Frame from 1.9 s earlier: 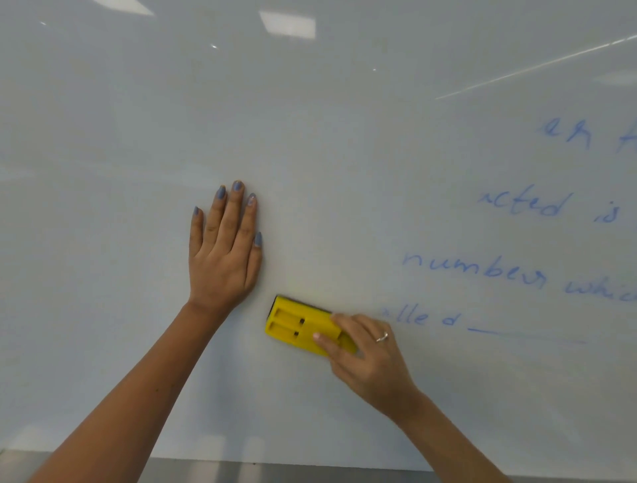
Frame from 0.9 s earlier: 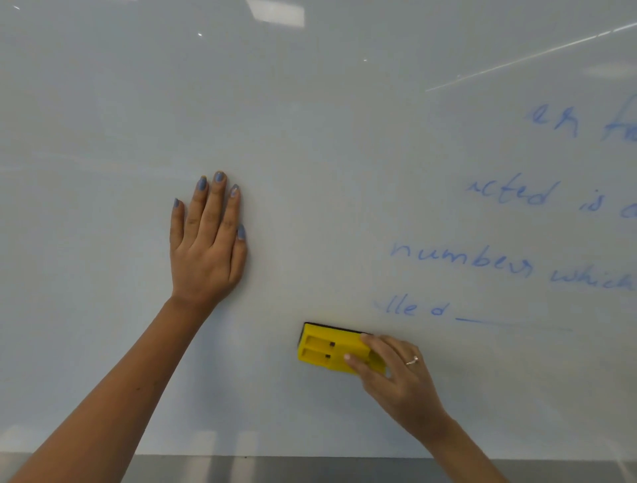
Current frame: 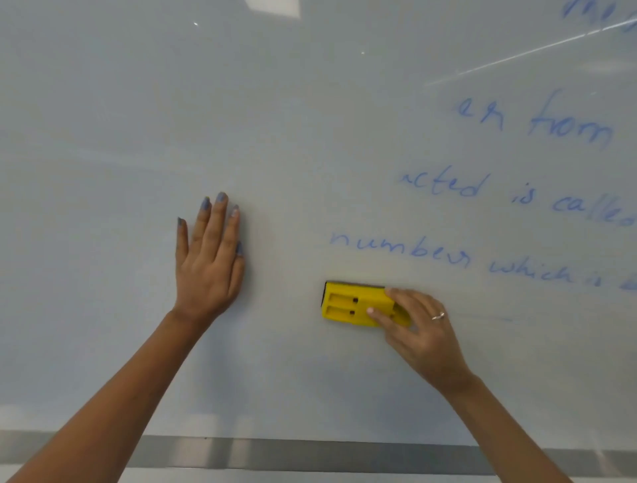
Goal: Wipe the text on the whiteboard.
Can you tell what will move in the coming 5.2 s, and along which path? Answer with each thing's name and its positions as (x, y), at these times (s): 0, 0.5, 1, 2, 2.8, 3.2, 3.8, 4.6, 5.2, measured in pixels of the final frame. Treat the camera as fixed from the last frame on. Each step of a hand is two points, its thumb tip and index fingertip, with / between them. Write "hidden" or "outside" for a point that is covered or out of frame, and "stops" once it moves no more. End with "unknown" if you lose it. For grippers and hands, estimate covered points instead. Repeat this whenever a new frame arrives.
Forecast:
yellow whiteboard eraser: (365, 305) (367, 334) (349, 322) (249, 290) (345, 317) (434, 317) (537, 321) (450, 326) (473, 297)
left hand: (231, 240)/(228, 203) (286, 242)/(276, 209) (286, 242)/(276, 209) (178, 220)/(167, 183) (273, 242)/(271, 202) (312, 262)/(305, 228) (312, 262)/(300, 228) (311, 262)/(298, 230) (308, 261)/(305, 227)
right hand: (391, 310)/(372, 299) (387, 336)/(368, 332) (370, 329)/(351, 322) (275, 300)/(251, 291) (371, 320)/(350, 311) (461, 319)/(442, 311) (563, 328)/(550, 316) (468, 324)/(456, 319) (479, 314)/(492, 290)

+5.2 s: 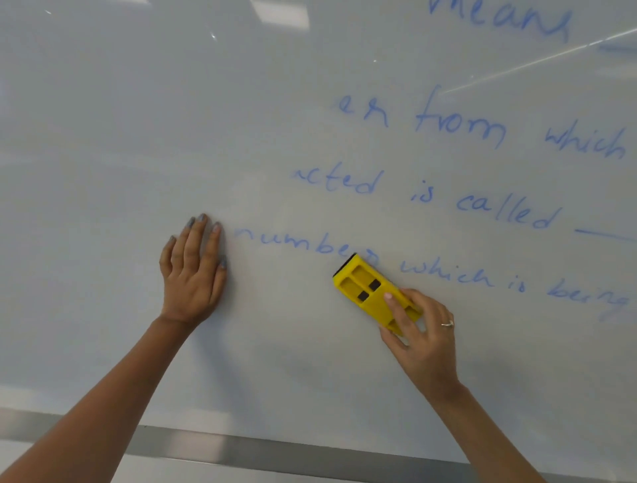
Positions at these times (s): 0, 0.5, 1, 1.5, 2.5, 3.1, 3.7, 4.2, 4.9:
yellow whiteboard eraser: (377, 296) (282, 255) (349, 254) (363, 257) (286, 244) (360, 248) (314, 235) (298, 231) (324, 223)
left hand: (216, 253)/(210, 220) (183, 220)/(172, 183) (184, 220)/(173, 184) (182, 221)/(170, 186) (183, 222)/(173, 188) (186, 219)/(180, 184) (216, 174)/(200, 134) stops
right hand: (386, 313)/(391, 288) (279, 277)/(293, 245) (321, 272)/(362, 251) (338, 276)/(378, 252) (273, 269)/(295, 234) (341, 268)/(376, 239) (328, 263)/(322, 218) (314, 261)/(302, 218) (336, 250)/(333, 208)

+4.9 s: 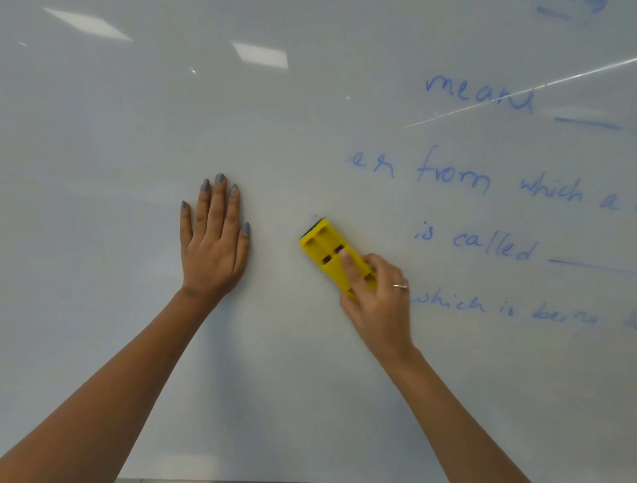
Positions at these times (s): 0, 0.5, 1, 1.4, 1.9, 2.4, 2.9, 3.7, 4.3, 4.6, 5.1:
yellow whiteboard eraser: (338, 261) (303, 264) (301, 243) (336, 210) (328, 185) (327, 181) (331, 158) (331, 140) (571, 72) (418, 85) (546, 69)
left hand: (239, 220)/(226, 184) (238, 221)/(226, 184) (238, 220)/(227, 186) (263, 189)/(257, 146) (270, 170)/(263, 128) (269, 171)/(264, 128) (271, 172)/(264, 129) (288, 142)/(276, 96) (362, 110)/(355, 61) stops
right hand: (350, 285)/(348, 248) (325, 289)/(310, 253) (306, 273)/(308, 232) (342, 235)/(344, 201) (334, 212)/(337, 174) (331, 211)/(335, 170) (324, 190)/(341, 149) (332, 172)/(337, 139) (538, 99)/(576, 74) (416, 123)/(425, 85) (510, 101)/(544, 69)

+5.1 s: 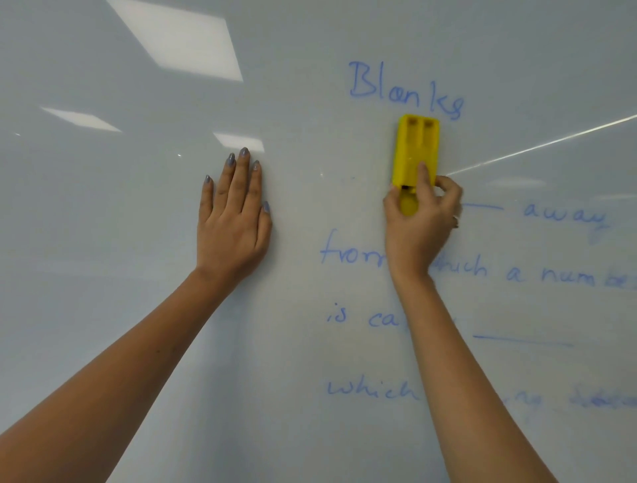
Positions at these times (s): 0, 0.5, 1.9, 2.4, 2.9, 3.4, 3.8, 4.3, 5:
yellow whiteboard eraser: (415, 163) (395, 166) (377, 263) (342, 288) (339, 260) (364, 282) (383, 294) (384, 308) (406, 320)
left hand: (257, 202)/(249, 161) (256, 202)/(250, 163) (269, 275)/(258, 237) (267, 276)/(258, 237) (268, 276)/(258, 238) (267, 311)/(261, 274) (266, 318)/(258, 284) (265, 320)/(260, 284) (265, 328)/(261, 292)
right hand: (393, 189)/(416, 164) (387, 198)/(401, 166) (389, 289)/(384, 261) (358, 315)/(346, 285) (349, 288)/(343, 257) (370, 308)/(370, 280) (391, 319)/(390, 292) (397, 329)/(394, 303) (417, 344)/(416, 318)

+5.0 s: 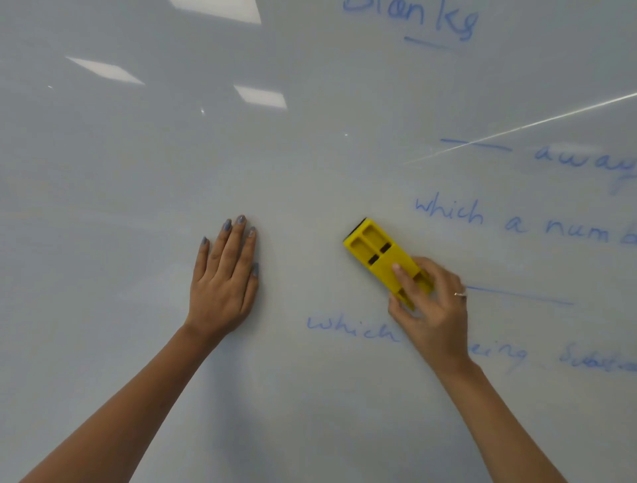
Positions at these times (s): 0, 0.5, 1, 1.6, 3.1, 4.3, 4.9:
yellow whiteboard eraser: (388, 262) (327, 354) (316, 361) (306, 371) (379, 358) (453, 264) (456, 258)
left hand: (248, 261)/(244, 227) (255, 290)/(249, 256) (255, 290)/(250, 258) (254, 291)/(250, 259) (321, 290)/(324, 253) (327, 290)/(324, 255) (328, 291)/(325, 256)
right hand: (397, 287)/(397, 260) (349, 371)/(330, 354) (339, 378)/(319, 364) (331, 384)/(308, 373) (405, 373)/(383, 352) (453, 294)/(461, 260) (455, 288)/(465, 254)

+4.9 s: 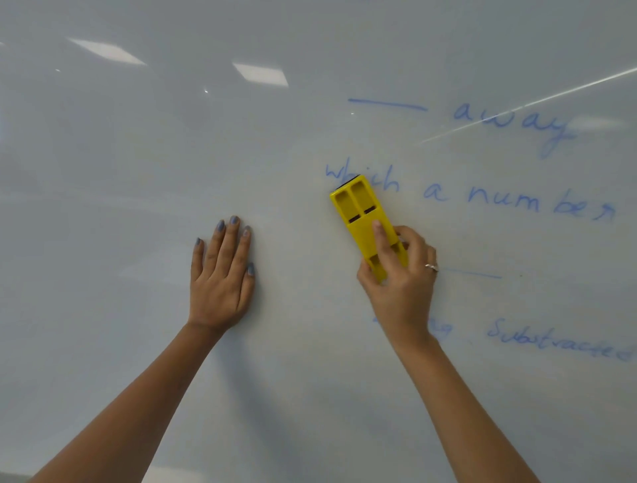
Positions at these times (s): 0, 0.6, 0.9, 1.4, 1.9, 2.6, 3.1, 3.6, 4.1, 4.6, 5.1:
yellow whiteboard eraser: (368, 227) (420, 201) (332, 186) (378, 178) (421, 154) (457, 84) (420, 90) (364, 147) (320, 211) (325, 231) (523, 172)
left hand: (244, 261)/(240, 225) (242, 259)/(243, 225) (249, 208)/(247, 169) (252, 190)/(244, 149) (250, 190)/(243, 149) (272, 143)/(264, 97) (271, 146)/(262, 100) (271, 146)/(262, 100) (270, 146)/(263, 101) (271, 147)/(265, 102) (318, 166)/(316, 122)
right hand: (369, 258)/(375, 222) (403, 233)/(431, 198) (326, 220)/(338, 181) (360, 213)/(383, 175) (397, 185)/(431, 149) (430, 114)/(466, 80) (410, 130)/(429, 89) (377, 179)/(373, 142) (325, 235)/(327, 205) (340, 256)/(333, 228) (496, 204)/(529, 174)

